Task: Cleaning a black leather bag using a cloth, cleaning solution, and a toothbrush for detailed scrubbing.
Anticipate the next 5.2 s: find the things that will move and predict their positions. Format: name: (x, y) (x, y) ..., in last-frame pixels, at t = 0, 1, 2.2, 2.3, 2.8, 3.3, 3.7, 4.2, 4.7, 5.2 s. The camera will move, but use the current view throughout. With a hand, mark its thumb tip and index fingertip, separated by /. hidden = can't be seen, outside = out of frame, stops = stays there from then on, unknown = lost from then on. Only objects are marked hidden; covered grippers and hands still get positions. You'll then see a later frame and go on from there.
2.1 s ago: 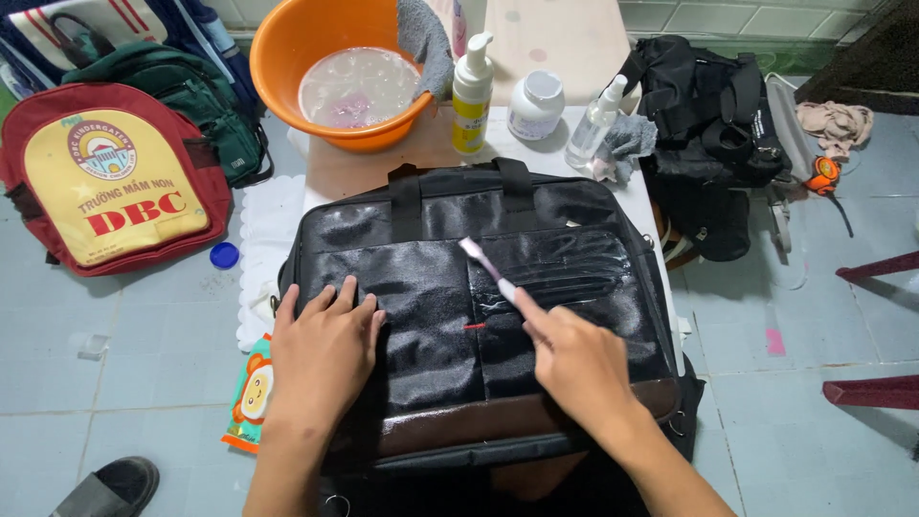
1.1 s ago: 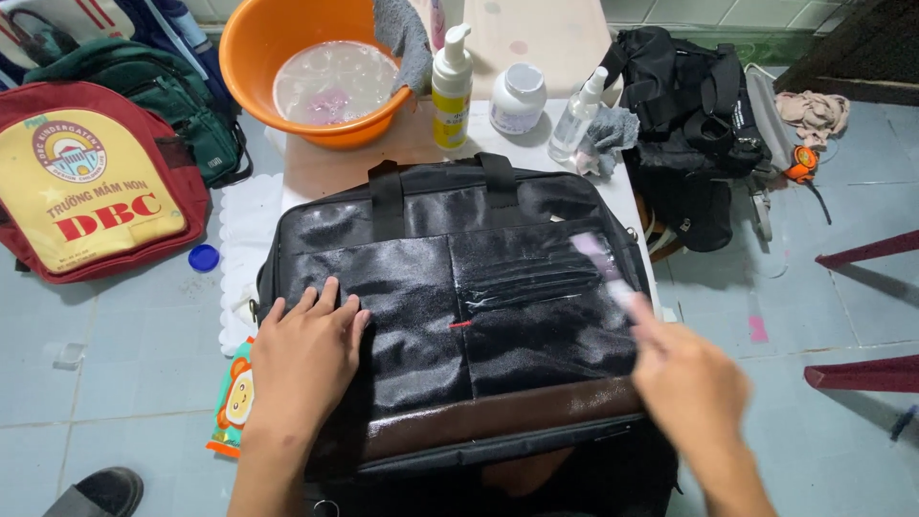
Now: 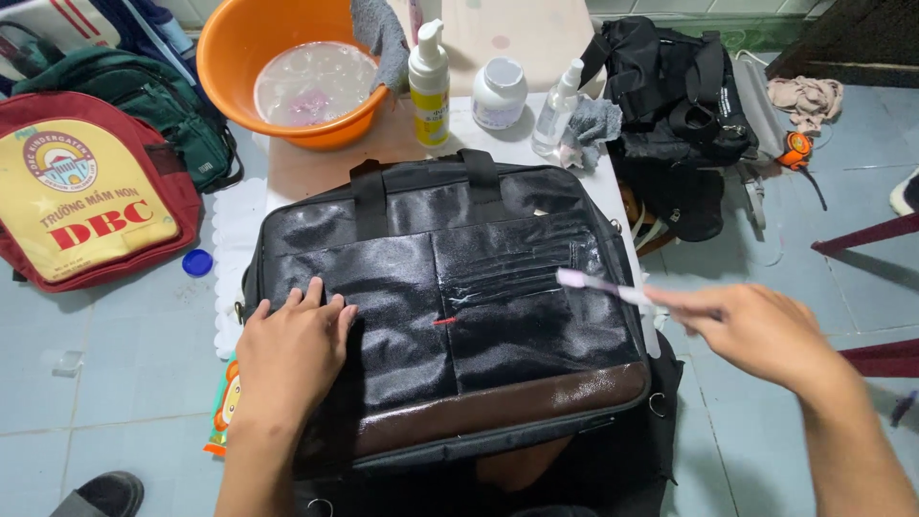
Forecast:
pink and white toothbrush: (630, 294) (648, 329) (627, 327) (647, 301) (628, 313) (625, 317) (624, 320) (638, 311) (641, 307) (647, 293)
right hand: (707, 328)/(657, 301) (706, 332)/(684, 337) (694, 328)/(646, 325) (706, 313)/(663, 311) (679, 335)/(644, 315) (699, 332)/(639, 307) (687, 329)/(640, 314) (694, 321)/(664, 310) (694, 304)/(671, 307) (698, 305)/(671, 282)

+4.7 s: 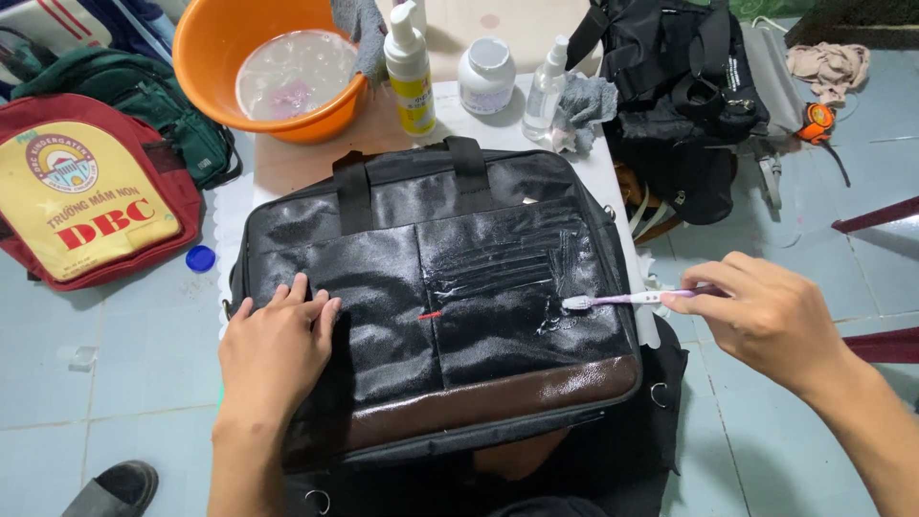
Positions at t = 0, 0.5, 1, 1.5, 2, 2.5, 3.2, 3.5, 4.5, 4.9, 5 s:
pink and white toothbrush: (645, 297) (652, 282) (665, 306) (652, 301) (634, 302) (628, 348) (598, 295) (589, 299) (585, 346) (566, 313) (577, 347)
right hand: (702, 294)/(677, 297) (707, 294)/(678, 271) (722, 305)/(679, 296) (714, 315)/(680, 315) (707, 311)/(647, 297) (684, 342)/(632, 335) (681, 316)/(605, 307) (661, 314)/(598, 306) (645, 335)/(592, 329) (633, 326)/(576, 319) (638, 334)/(577, 329)

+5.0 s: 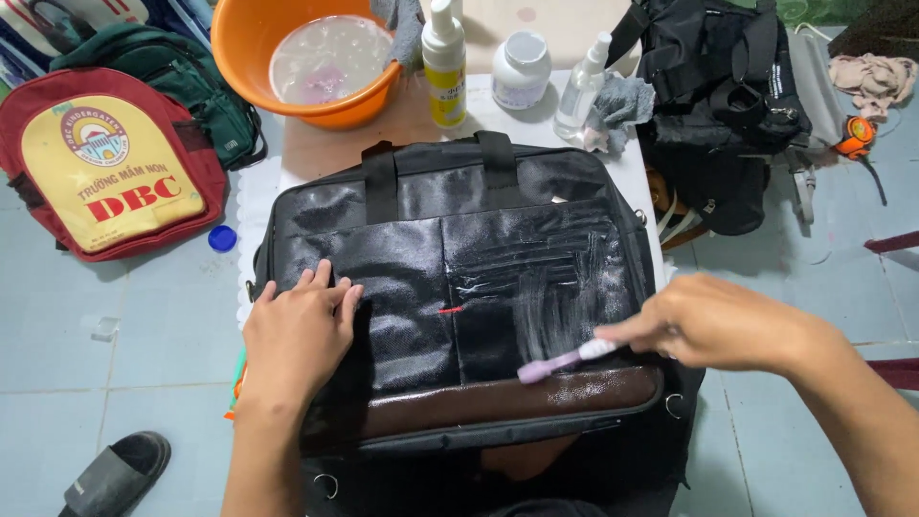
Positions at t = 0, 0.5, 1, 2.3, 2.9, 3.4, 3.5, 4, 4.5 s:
pink and white toothbrush: (595, 348) (573, 347) (551, 317) (516, 256) (524, 232) (561, 247) (582, 293) (637, 302) (655, 318)
right hand: (658, 338)/(595, 330) (649, 340)/(580, 332) (619, 326)/(564, 324) (566, 267)/(532, 261) (570, 253)/(537, 245) (623, 271)/(578, 253) (663, 291)/(597, 285) (710, 308)/(663, 297) (723, 303)/(687, 302)

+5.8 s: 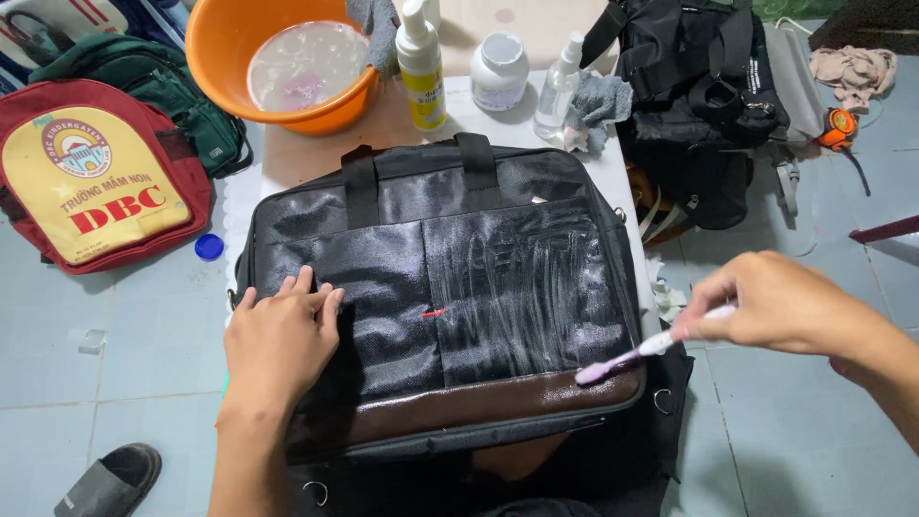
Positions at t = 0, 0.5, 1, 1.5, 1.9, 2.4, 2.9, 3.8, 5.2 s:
pink and white toothbrush: (656, 343) (669, 310) (675, 270) (675, 302) (647, 247) (671, 278) (675, 276) (675, 331) (625, 346)
right hand: (679, 321)/(690, 325) (702, 310)/(723, 316) (700, 280)/(725, 287) (691, 289)/(730, 293) (677, 244)/(710, 255) (689, 265)/(724, 266) (702, 274)/(733, 279) (705, 321)/(733, 333) (668, 348)/(688, 354)

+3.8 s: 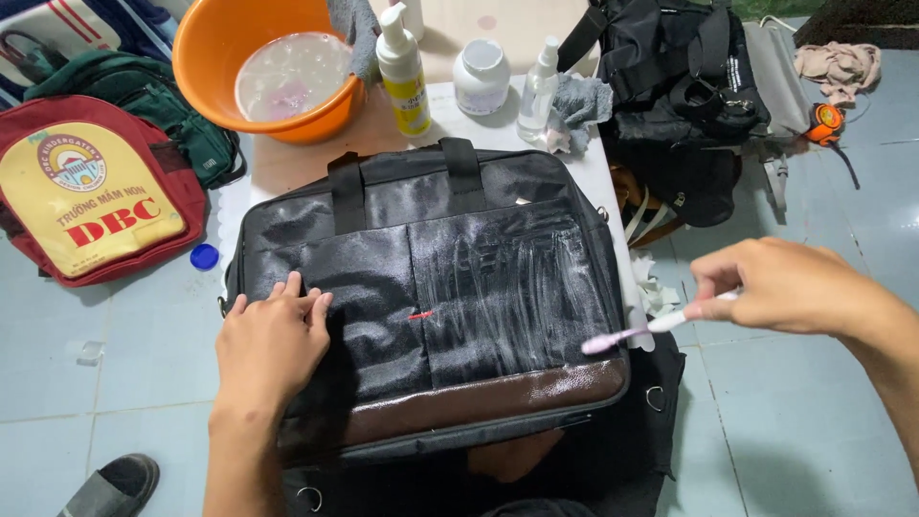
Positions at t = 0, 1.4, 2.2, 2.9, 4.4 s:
pink and white toothbrush: (665, 322) (615, 338) (620, 310) (609, 247) (612, 239)
left hand: (322, 301)/(310, 303) (324, 297)/(313, 300) (327, 299)/(315, 300) (329, 300)/(313, 295) (342, 306)/(334, 295)
right hand: (693, 310)/(721, 321) (658, 338)/(678, 344) (657, 314)/(676, 321) (627, 266)/(647, 270) (636, 253)/(652, 268)

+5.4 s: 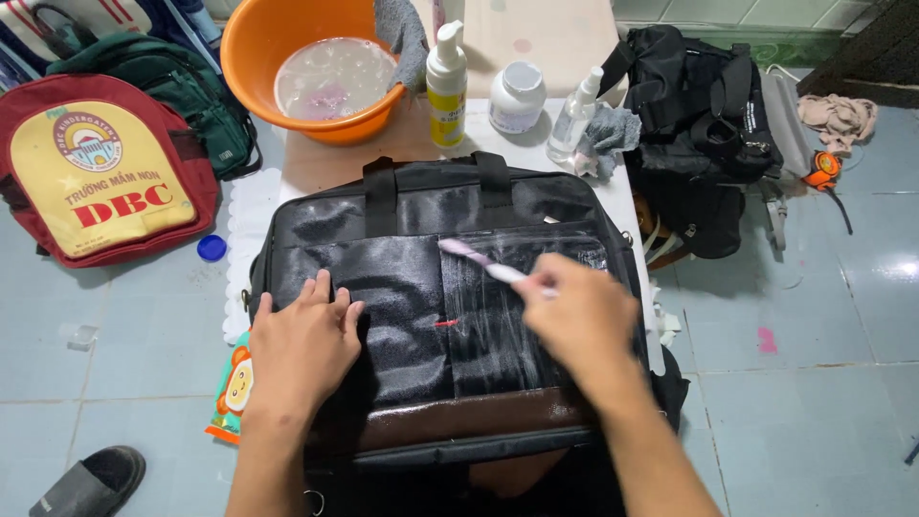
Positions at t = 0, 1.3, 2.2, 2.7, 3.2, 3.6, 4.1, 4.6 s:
pink and white toothbrush: (503, 271) (558, 314) (582, 309) (554, 347) (582, 298) (570, 314) (557, 333) (538, 347)
right hand: (528, 288)/(543, 295) (577, 336)/(586, 343) (602, 338)/(605, 337) (602, 349)/(597, 339) (601, 331)/(606, 338) (598, 337)/(605, 343) (576, 363)/(585, 367) (574, 353)/(584, 354)

